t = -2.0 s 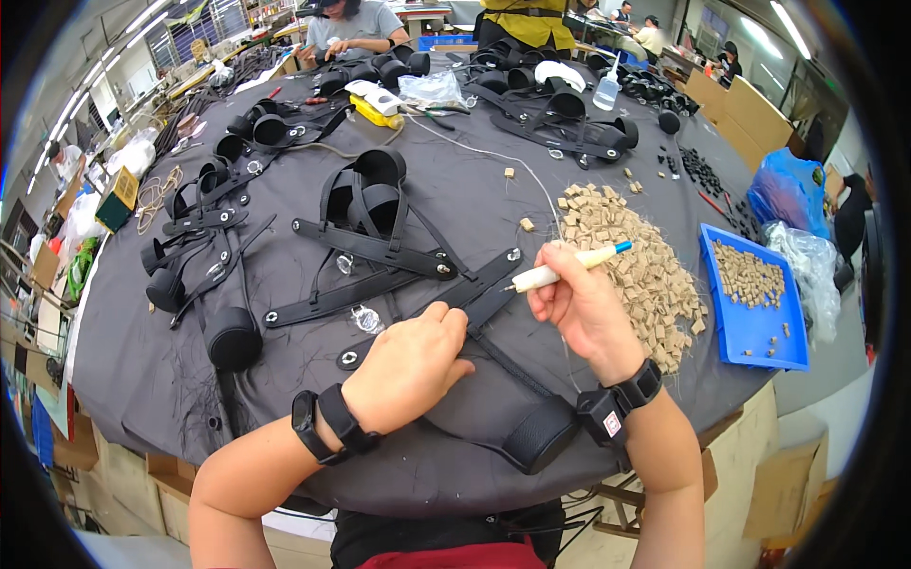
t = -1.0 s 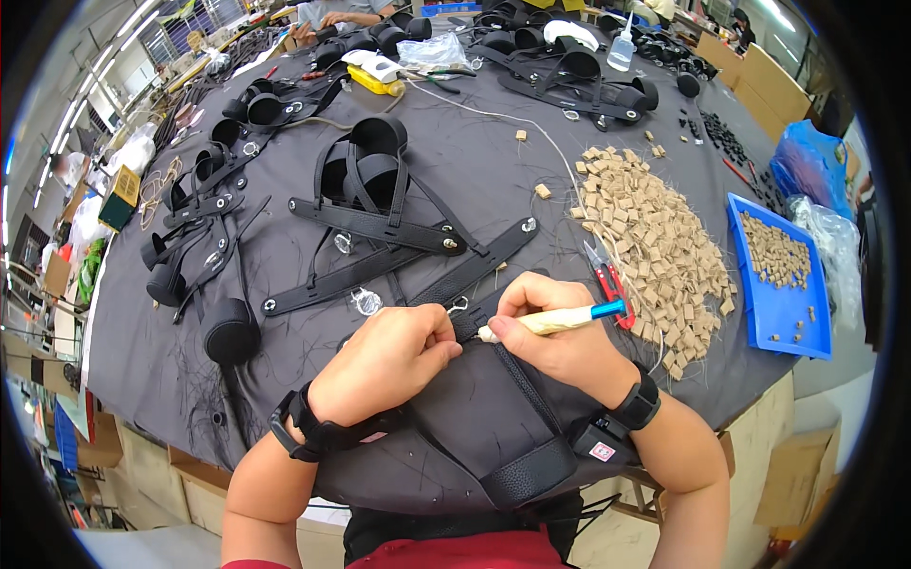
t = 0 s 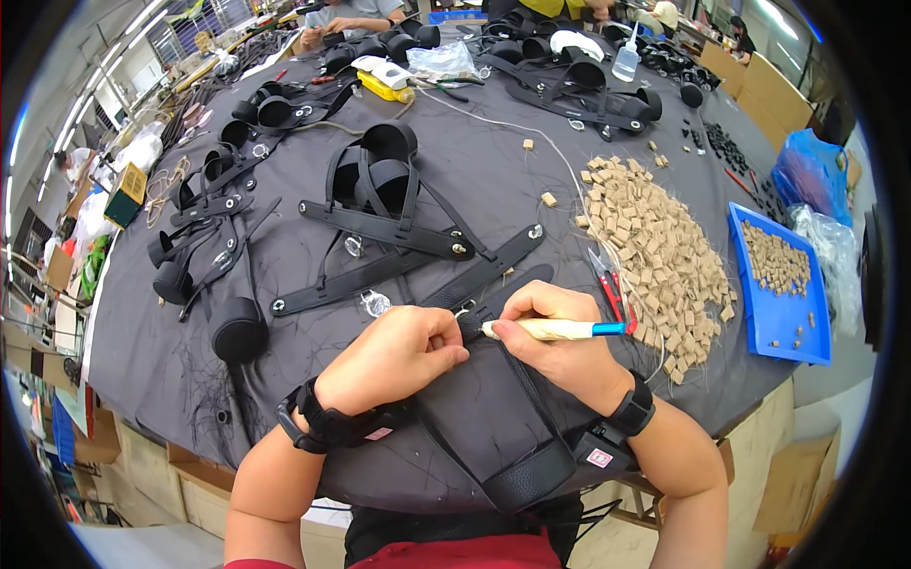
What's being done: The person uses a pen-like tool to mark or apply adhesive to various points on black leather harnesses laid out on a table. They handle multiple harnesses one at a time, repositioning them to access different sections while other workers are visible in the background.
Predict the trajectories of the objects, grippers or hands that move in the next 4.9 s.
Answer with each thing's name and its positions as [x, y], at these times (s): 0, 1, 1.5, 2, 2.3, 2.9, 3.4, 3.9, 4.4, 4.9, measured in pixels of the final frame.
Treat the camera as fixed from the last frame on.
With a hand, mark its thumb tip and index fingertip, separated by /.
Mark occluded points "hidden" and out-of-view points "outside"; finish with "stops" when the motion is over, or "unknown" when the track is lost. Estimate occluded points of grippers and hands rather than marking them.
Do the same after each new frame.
cream pen-like corded tool with blue end: [555, 329] [601, 258] [598, 257] [572, 312] [565, 323] [573, 321] [574, 321] [572, 321] [575, 320] [580, 315]
black leather harness with cup holder: [467, 333] [487, 319] [486, 316] [472, 324] [468, 334] [458, 345] [455, 349] [455, 349] [453, 350] [447, 349]
left hand: [463, 355]/[449, 353] [485, 339]/[499, 320] [481, 335]/[480, 326] [472, 328]/[470, 318] [475, 327]/[473, 318] [485, 321]/[480, 317] [486, 320]/[480, 316] [485, 321]/[481, 316] [486, 319]/[480, 316] [479, 310]/[475, 314]
right hand: [496, 326]/[510, 322] [588, 229]/[571, 245] [579, 229]/[567, 246] [519, 307]/[530, 310] [512, 320]/[524, 322] [523, 314]/[534, 314] [524, 315]/[534, 315] [523, 313]/[534, 313] [524, 313]/[535, 313] [531, 306]/[542, 308]

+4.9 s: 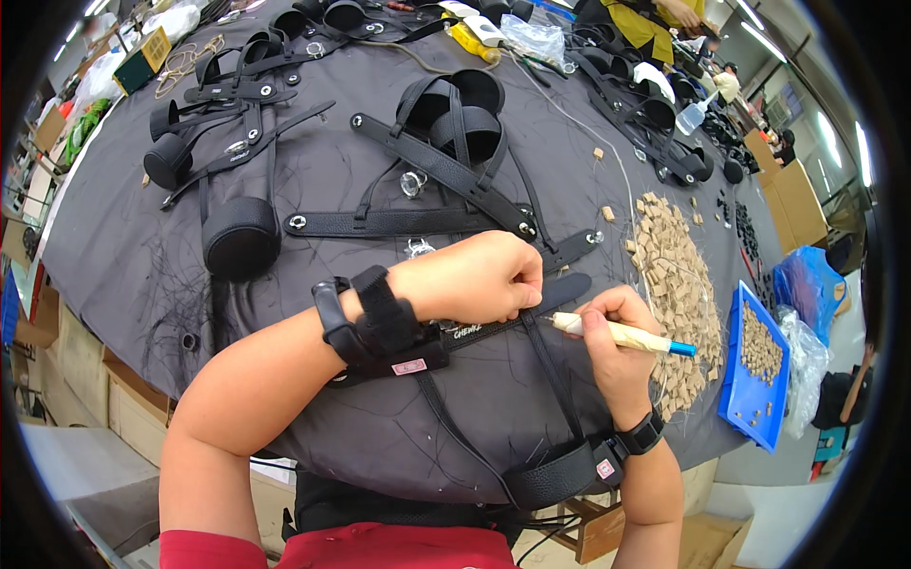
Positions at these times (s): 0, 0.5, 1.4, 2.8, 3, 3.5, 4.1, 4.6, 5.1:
cream pen-like corded tool with blue end: [621, 334] [675, 311] [530, 313] [508, 337] [508, 336] [508, 337] [506, 338] [507, 338] [513, 333]
black leather harness with cup holder: [487, 329] [469, 335] [460, 346] [449, 343] stops
left hand: [529, 298]/[521, 300] [335, 321]/[366, 272] [406, 358]/[406, 351] [405, 342]/[402, 347] [404, 342]/[401, 347] [404, 340]/[401, 347] [404, 338]/[400, 345] [407, 328]/[408, 336] [343, 359]/[367, 315]
right hand: [579, 310]/[586, 316] [661, 284]/[646, 296] [487, 305]/[484, 314] [457, 356]/[461, 345] [457, 355]/[461, 346] [456, 357]/[461, 346] [455, 357]/[459, 346] [455, 355]/[460, 345] [462, 344]/[467, 340]

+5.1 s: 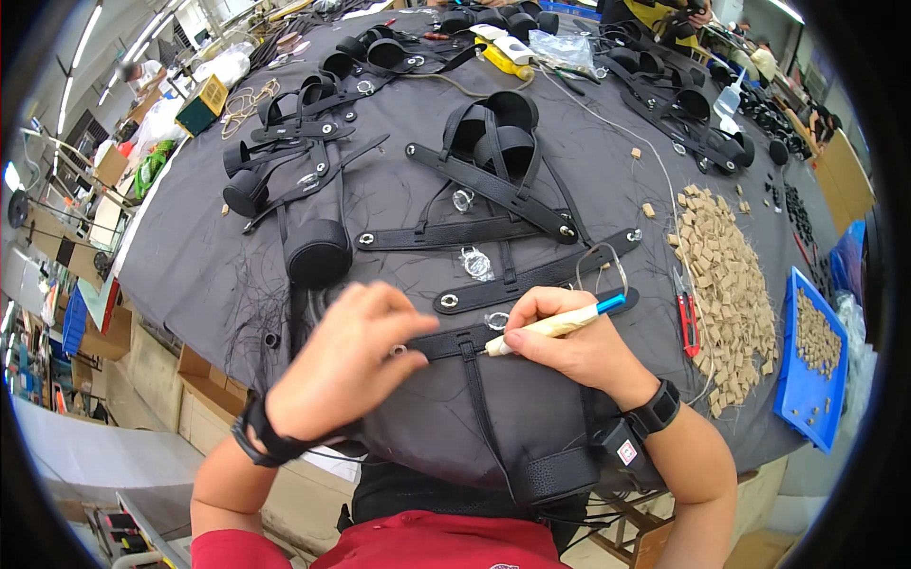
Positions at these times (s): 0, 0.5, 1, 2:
cream pen-like corded tool with blue end: [554, 326] [549, 331] [716, 252] [697, 434]
black leather harness with cup holder: [498, 336] [495, 336] [528, 327] [522, 304]
left hand: [404, 353]/[423, 313] [415, 370]/[429, 339] [437, 415]/[456, 373] [558, 393]/[596, 371]
right hand: [507, 337]/[513, 334] [500, 349]/[508, 341] [714, 239]/[686, 237] [702, 416]/[683, 405]

